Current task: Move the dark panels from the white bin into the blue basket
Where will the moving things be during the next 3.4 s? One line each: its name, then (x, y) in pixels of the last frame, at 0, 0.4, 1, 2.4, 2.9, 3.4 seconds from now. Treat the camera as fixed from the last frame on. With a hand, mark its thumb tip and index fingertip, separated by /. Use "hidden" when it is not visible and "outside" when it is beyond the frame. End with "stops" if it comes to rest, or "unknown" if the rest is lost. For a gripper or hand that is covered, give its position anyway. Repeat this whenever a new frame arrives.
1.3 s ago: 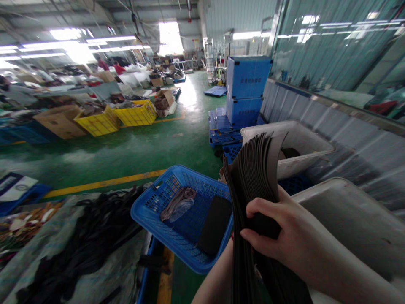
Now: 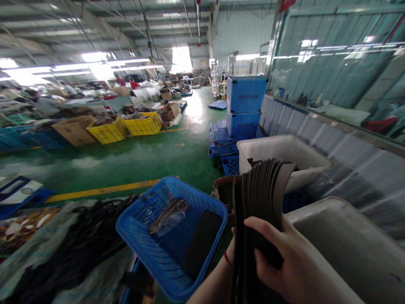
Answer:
stack of dark panels: (259, 236) (224, 243) (169, 230) (201, 243) (202, 239) (203, 234)
right hand: (264, 252)/(243, 225) (217, 235)/(218, 224) unknown

